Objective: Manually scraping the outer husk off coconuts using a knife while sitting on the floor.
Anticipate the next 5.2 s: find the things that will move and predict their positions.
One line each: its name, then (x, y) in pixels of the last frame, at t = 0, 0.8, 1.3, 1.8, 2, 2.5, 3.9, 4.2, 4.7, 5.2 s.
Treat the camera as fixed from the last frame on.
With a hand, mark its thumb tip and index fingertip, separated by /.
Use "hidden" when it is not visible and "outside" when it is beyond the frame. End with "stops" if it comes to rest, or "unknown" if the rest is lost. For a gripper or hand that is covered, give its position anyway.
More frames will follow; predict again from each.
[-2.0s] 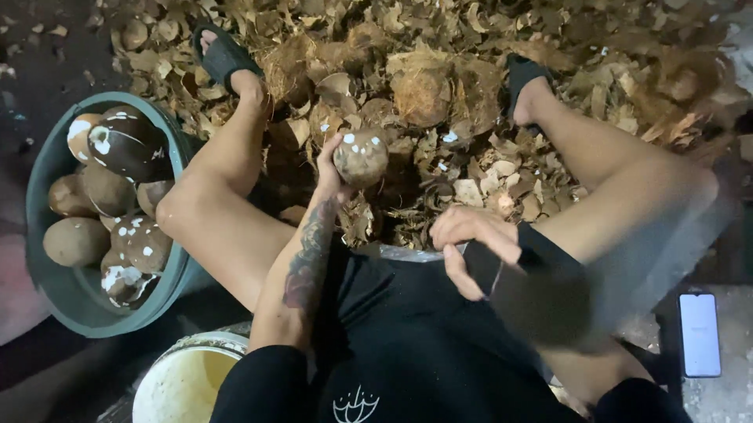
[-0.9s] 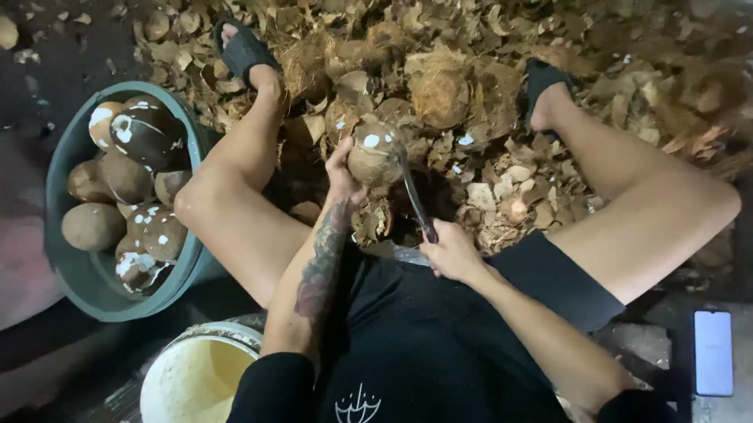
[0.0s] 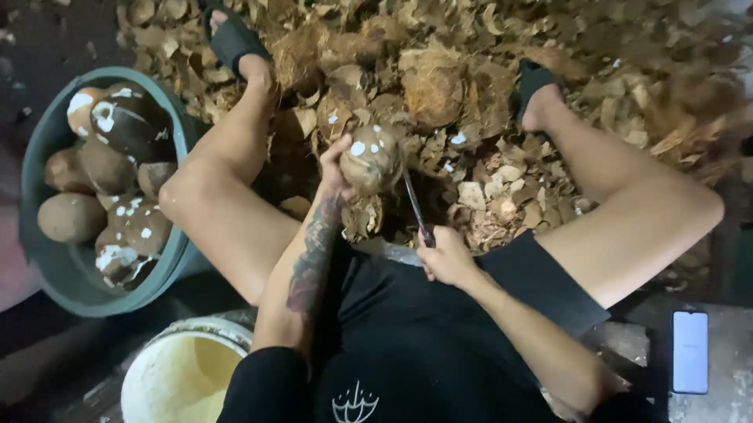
curved machete knife: (413, 200) (455, 262) (547, 307) (441, 170) (532, 294) (401, 190) (559, 311) (415, 194) (412, 190) (445, 183)
left hand: (347, 141)/(368, 139) (343, 134)/(361, 138) (336, 133)/(357, 135) (337, 129)/(359, 132) (344, 134)/(363, 137) (333, 135)/(357, 132) (336, 124)/(355, 132) (350, 131)/(363, 136) (344, 124)/(367, 129) (334, 132)/(362, 131)
right hand: (420, 260)/(426, 266) (400, 223)/(407, 224) (434, 256)/(444, 268) (434, 239)/(440, 223) (436, 253)/(447, 256) (411, 252)/(413, 242) (430, 249)/(439, 255) (422, 251)/(428, 250) (428, 259)/(431, 243) (422, 233)/(426, 222)

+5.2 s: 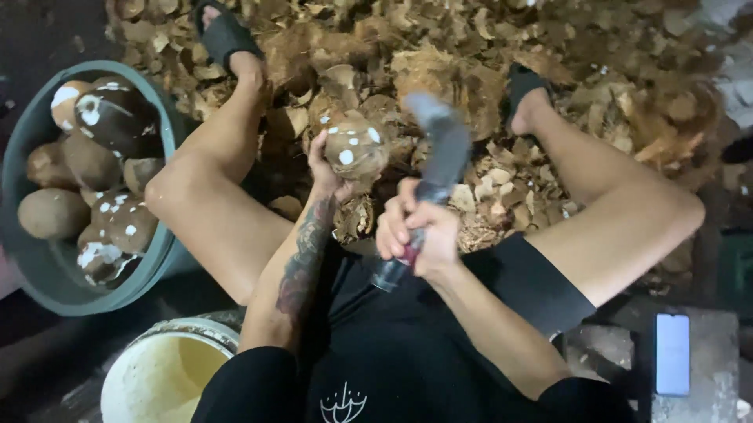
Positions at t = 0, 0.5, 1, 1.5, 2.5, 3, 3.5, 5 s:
brown coconut with white patches: (355, 149) (355, 149) (362, 158) (357, 165) (350, 152) (357, 159) (354, 159) (360, 159)
curved machete knife: (438, 176) (435, 203) (402, 194) (559, 311) (415, 195) (395, 194) (545, 274) (435, 208)
left hand: (326, 124)/(355, 124) (326, 119)/(351, 119) (332, 126)/(349, 133) (343, 136)/(355, 142) (322, 131)/(346, 126) (338, 129)/(356, 135) (333, 131)/(350, 134) (333, 135)/(355, 132)
right hand: (414, 227)/(418, 216) (427, 228)/(430, 245) (414, 241)/(414, 242) (435, 230)/(439, 246) (399, 249)/(409, 241) (409, 237)/(411, 234) (422, 239)/(428, 246) (426, 238)/(430, 246)

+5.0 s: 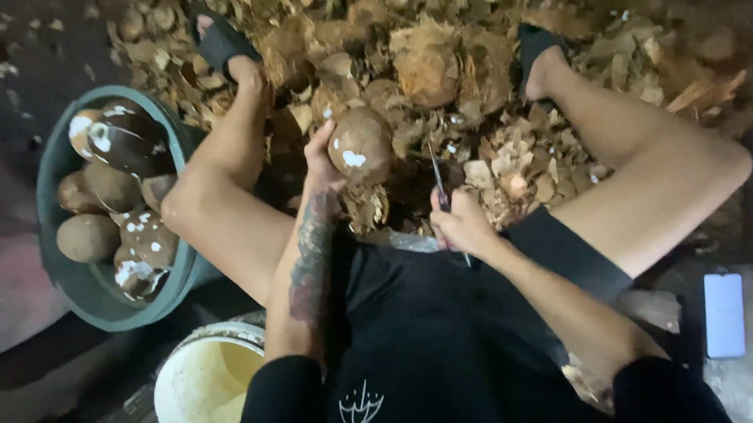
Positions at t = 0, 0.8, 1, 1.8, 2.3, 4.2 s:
curved machete knife: (440, 188) (419, 176) (472, 124) (497, 288) (451, 151) (509, 267)
left hand: (328, 124)/(352, 119) (343, 124)/(365, 122) (336, 125)/(349, 116) (329, 117)/(351, 118) (329, 118)/(349, 117) (349, 123)/(363, 127)
right hand: (434, 220)/(439, 228) (409, 231)/(419, 230) (420, 229)/(429, 227) (419, 237)/(421, 229) (423, 232)/(427, 231) (428, 222)/(439, 233)

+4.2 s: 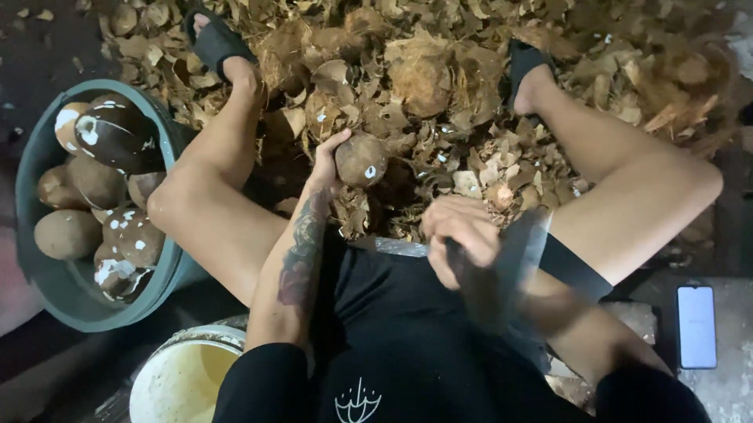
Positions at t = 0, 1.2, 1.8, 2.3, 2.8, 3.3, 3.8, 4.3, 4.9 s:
brown coconut with white patches: (361, 161) (363, 152) (356, 152) (350, 152) (346, 145) (345, 145) (349, 141) (347, 144) (357, 159)
curved machete knife: (500, 276) (428, 200) (406, 191) (400, 186) (418, 207) (532, 288) (456, 151) (441, 158) (437, 157)
left hand: (347, 127)/(360, 133) (338, 132)/(356, 112) (328, 126)/(344, 126) (325, 130)/(347, 123) (316, 122)/(341, 122) (322, 119)/(340, 120) (321, 119)/(341, 119) (313, 125)/(334, 120) (337, 132)/(353, 132)
right hand: (422, 229)/(433, 241) (425, 230)/(423, 234) (415, 227)/(415, 230) (419, 232)/(422, 216) (418, 236)/(418, 234) (411, 222)/(421, 233) (411, 212)/(422, 224) (427, 218)/(431, 224) (422, 226)/(441, 216)

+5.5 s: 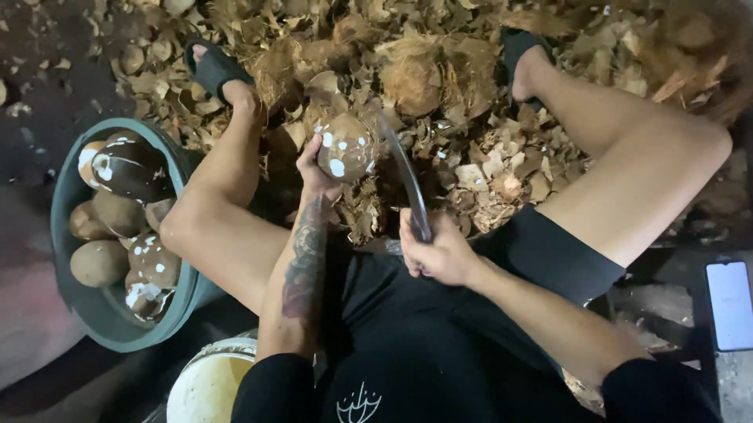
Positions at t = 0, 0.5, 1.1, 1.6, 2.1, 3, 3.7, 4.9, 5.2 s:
brown coconut with white patches: (347, 148) (340, 156) (349, 155) (344, 141) (351, 151) (354, 156) (366, 151) (368, 160) (364, 155)
curved machete knife: (407, 176) (399, 174) (402, 185) (426, 195) (399, 193) (424, 213) (417, 223) (393, 173) (391, 201)
left hand: (314, 132)/(336, 128) (304, 134)/(334, 129) (314, 137)/(338, 129) (308, 131)/(331, 124) (318, 134)/(340, 132) (326, 138)/(349, 132) (341, 133)/(357, 125) (365, 140)/(354, 133) (356, 139)/(350, 130)
right hand: (407, 249)/(416, 251) (409, 236)/(422, 250) (411, 239)/(418, 249) (421, 226)/(424, 230) (410, 232)/(417, 235) (424, 253)/(430, 238) (422, 220)/(418, 212) (413, 209)/(417, 209) (402, 218)/(408, 213)

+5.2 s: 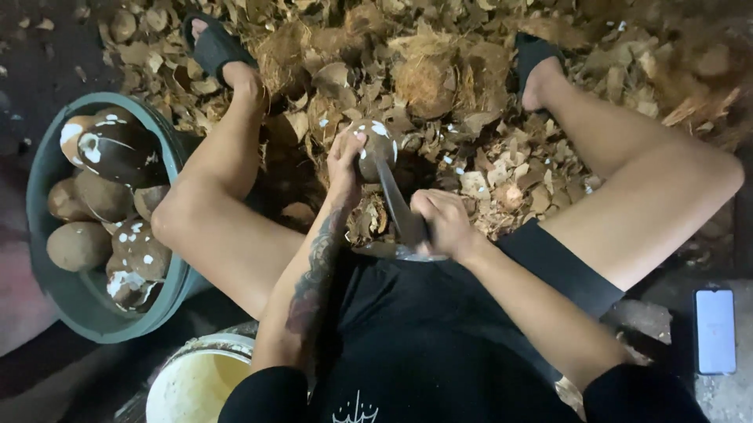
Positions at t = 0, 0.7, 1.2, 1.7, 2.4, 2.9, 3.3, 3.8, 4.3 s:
brown coconut with white patches: (371, 150) (373, 150) (377, 152) (375, 149) (373, 148) (373, 150) (377, 150) (380, 157) (380, 163)
curved machete knife: (397, 202) (416, 163) (446, 149) (399, 184) (397, 191) (400, 189) (401, 201) (413, 182) (419, 165)
left hand: (364, 134)/(357, 123) (342, 133)/(364, 121) (341, 115)/(388, 112) (347, 127)/(373, 126) (342, 129)/(370, 127) (346, 127)/(368, 121) (358, 141)/(381, 109) (368, 148)/(390, 117) (370, 153)/(389, 122)
right hand: (407, 220)/(414, 216) (424, 202)/(426, 199) (432, 189)/(447, 175) (402, 213)/(422, 204) (400, 209)/(419, 198) (405, 220)/(427, 197) (405, 234)/(423, 201) (414, 203)/(426, 187) (419, 182)/(430, 189)

